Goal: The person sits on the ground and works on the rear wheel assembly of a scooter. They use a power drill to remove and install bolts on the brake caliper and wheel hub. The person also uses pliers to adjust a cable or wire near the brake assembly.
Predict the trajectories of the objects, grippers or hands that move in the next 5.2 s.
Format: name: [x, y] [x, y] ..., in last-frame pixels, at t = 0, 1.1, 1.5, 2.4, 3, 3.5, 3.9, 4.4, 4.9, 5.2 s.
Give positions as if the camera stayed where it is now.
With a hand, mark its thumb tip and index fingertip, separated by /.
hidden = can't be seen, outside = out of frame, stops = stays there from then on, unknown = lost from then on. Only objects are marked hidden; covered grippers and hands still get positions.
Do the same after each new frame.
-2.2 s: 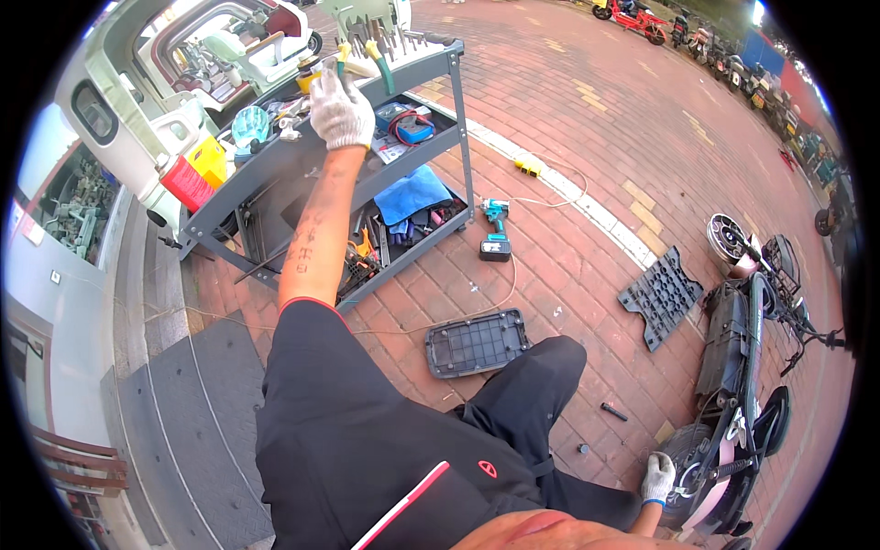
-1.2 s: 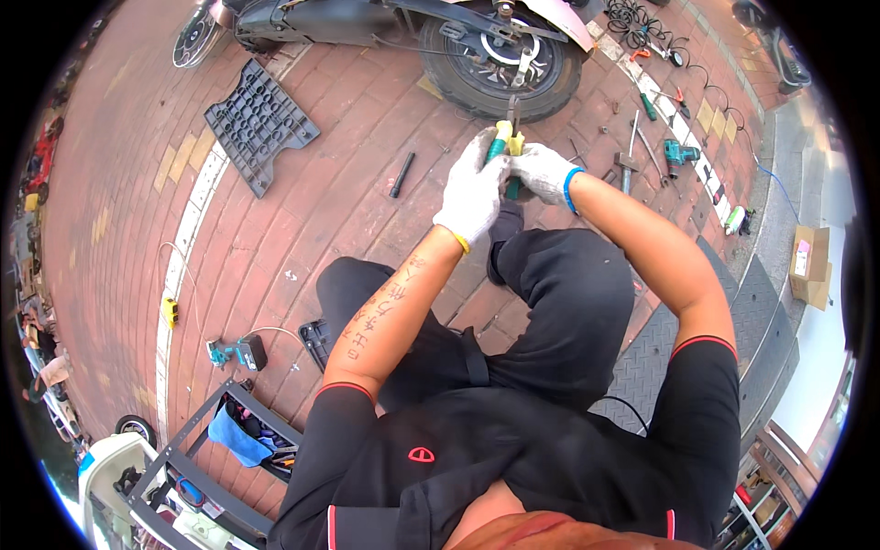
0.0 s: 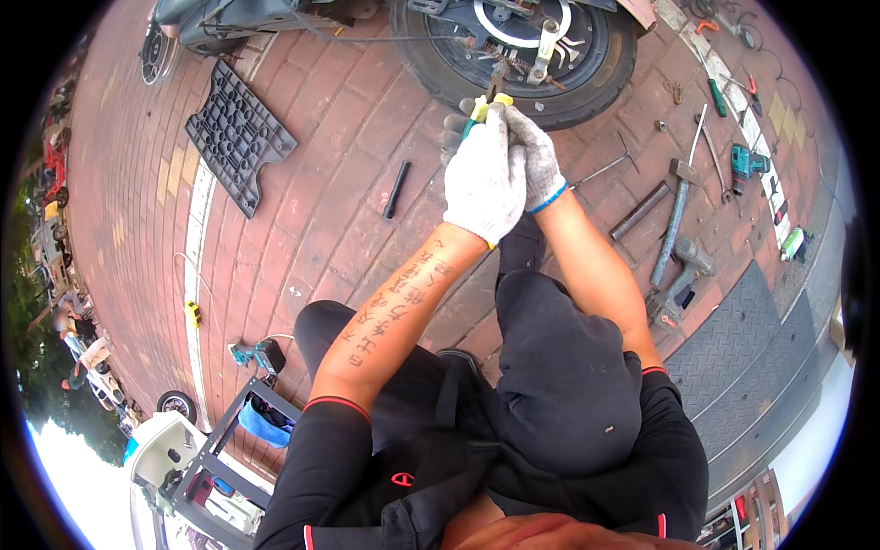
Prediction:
green and yellow handled pliers: [491, 104] [495, 111] [504, 113] [496, 103] [494, 102] [498, 108] [518, 114] [515, 110] [519, 113] [510, 115]
left hand: [517, 151]/[497, 111] [476, 158]/[452, 126] [490, 156]/[464, 125] [467, 101]/[462, 95] [498, 131]/[474, 124] [528, 144]/[480, 135] [518, 142]/[493, 127] [503, 96]/[501, 92] [521, 99]/[506, 95] [510, 94]/[495, 95]
right hand: [507, 110]/[470, 106] [509, 112]/[473, 103] [519, 112]/[483, 105] [491, 88]/[480, 90] [480, 114]/[474, 110] [487, 131]/[482, 125] [518, 124]/[504, 120] [504, 114]/[497, 122] [509, 110]/[502, 127] [501, 113]/[491, 127]

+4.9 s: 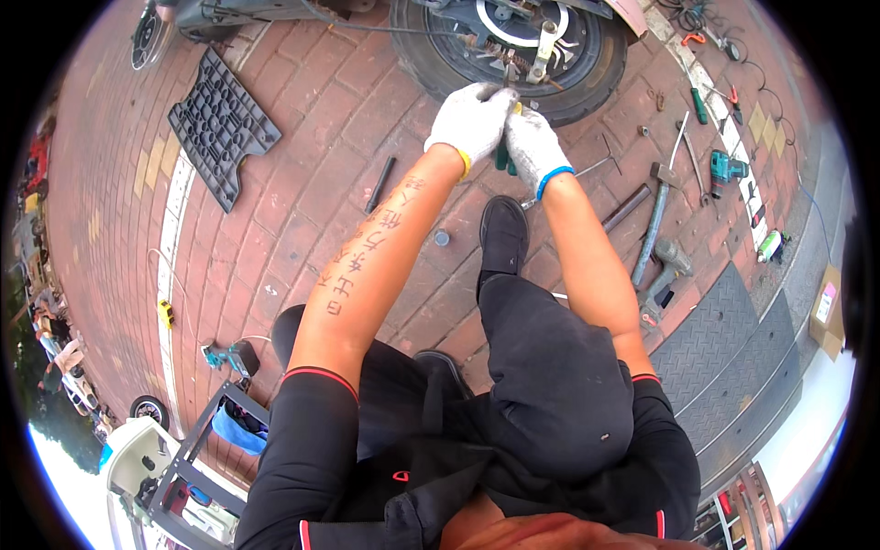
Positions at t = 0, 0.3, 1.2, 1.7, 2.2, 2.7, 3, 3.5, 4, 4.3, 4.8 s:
green and yellow handled pliers: [510, 110] [502, 112] [490, 107] [482, 116] [480, 102] [490, 103] [512, 103] [556, 63] [556, 42] [565, 80] [509, 108]
left hand: [515, 95]/[498, 93] [504, 90]/[487, 92] [494, 85]/[480, 83] [496, 77]/[484, 73] [471, 118]/[449, 92] [498, 172]/[448, 122] [529, 177]/[504, 136] [493, 215]/[479, 192] [484, 203]/[476, 189] [488, 182]/[480, 169] [475, 58]/[474, 51]
right hand: [501, 107]/[491, 124] [493, 109]/[482, 123] [480, 100]/[465, 102] [467, 100]/[452, 94] [477, 86]/[467, 84] [475, 107]/[468, 101] [498, 114]/[498, 123] [563, 71]/[569, 59] [572, 35]/[557, 22] [565, 88]/[569, 80] [487, 114]/[485, 124]

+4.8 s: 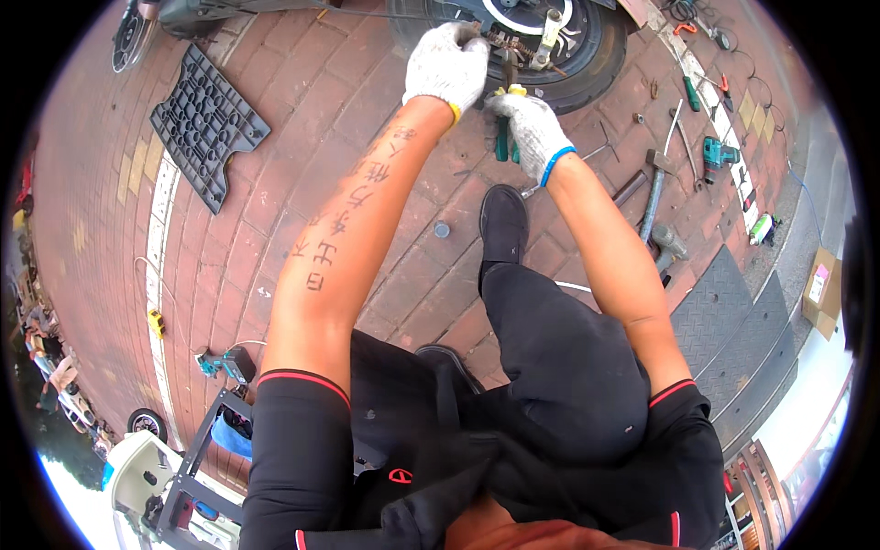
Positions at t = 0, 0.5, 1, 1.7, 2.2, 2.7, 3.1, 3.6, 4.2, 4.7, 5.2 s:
green and yellow handled pliers: [512, 96] [515, 99] [513, 96] [506, 96] [505, 96] [502, 97] [486, 151] [508, 98] [511, 94] [516, 92] [520, 94]
left hand: [477, 45]/[475, 38] [499, 39]/[509, 40] [500, 43]/[510, 44] unknown
right hand: [489, 102]/[487, 113] [497, 105]/[496, 115] [496, 98]/[490, 113] [490, 100]/[483, 104] [490, 97]/[487, 104] [478, 100]/[479, 109] [465, 155]/[464, 167] [492, 97]/[483, 103] [498, 93]/[491, 100] [507, 89]/[500, 92] [508, 90]/[502, 96]

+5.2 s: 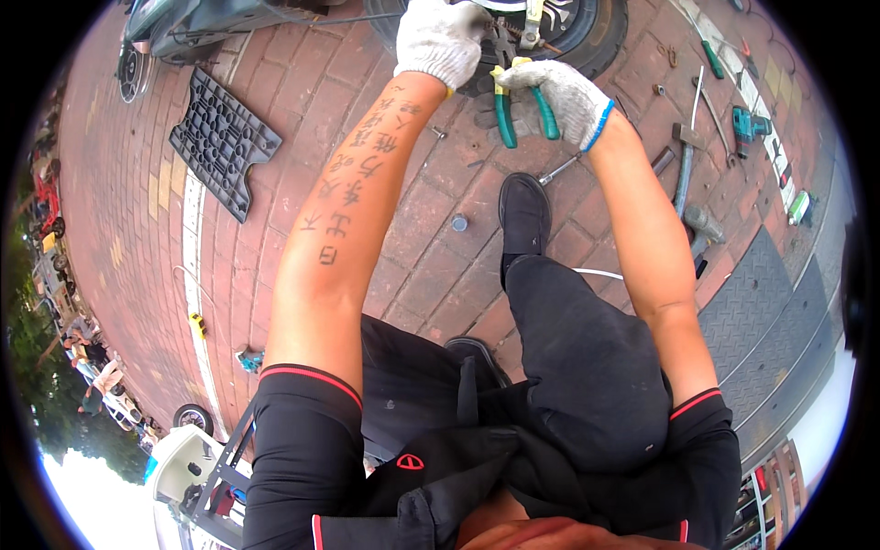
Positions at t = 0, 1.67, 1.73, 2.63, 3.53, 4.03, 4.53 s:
right hand: [500, 75]/[497, 81] [513, 86]/[525, 88] [515, 84]/[525, 82] [512, 86]/[520, 96] [497, 93]/[501, 108] [494, 87]/[496, 103] [497, 78]/[498, 95]

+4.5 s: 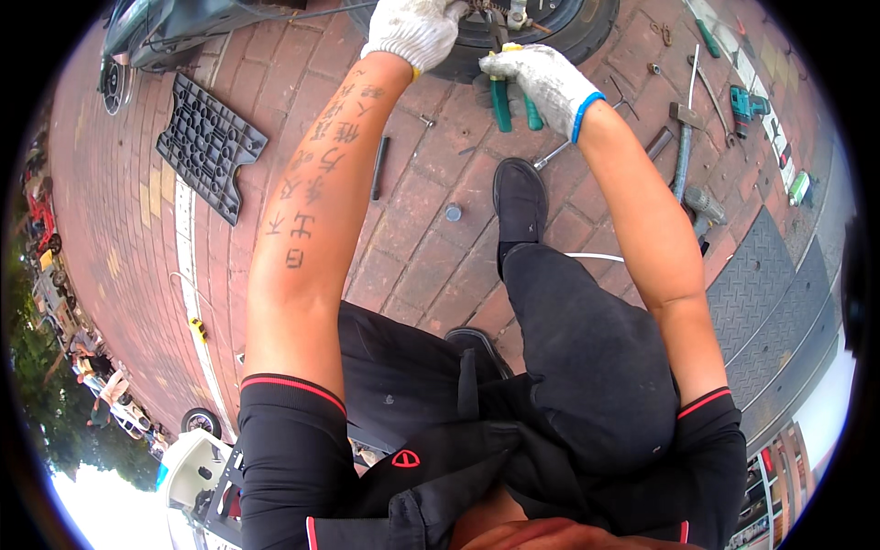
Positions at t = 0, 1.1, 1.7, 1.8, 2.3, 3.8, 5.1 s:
left hand: [462, 4]/outside [460, 4]/outside [463, 4]/outside [462, 4]/outside [469, 0]/outside [484, 14]/[487, 8] [477, 17]/[488, 10]
right hand: [485, 61]/[487, 78] [489, 51]/[479, 62] [499, 27]/[471, 55] [497, 27]/[467, 53] [502, 50]/[485, 65] [494, 61]/[486, 77] [483, 49]/[486, 67]

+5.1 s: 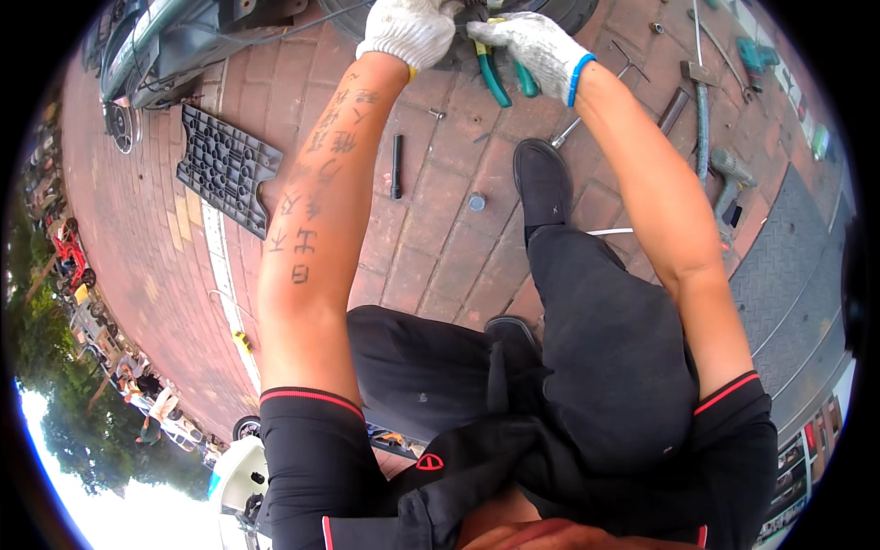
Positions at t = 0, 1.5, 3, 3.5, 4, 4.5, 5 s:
green and yellow handled pliers: [492, 44] [499, 52] [490, 57] [487, 58] [483, 64] [476, 56] [476, 51]
left hand: [458, 3]/outside [454, 2]/outside [457, 1]/outside [454, 2]/outside outside [493, 61]/[474, 64] [491, 66]/[474, 86]
right hand: [471, 35]/[480, 53] [475, 49]/[491, 58] [465, 46]/[475, 70] [464, 44]/[457, 66] [461, 50]/[456, 68] [454, 56]/[448, 60] [465, 57]/[459, 65]

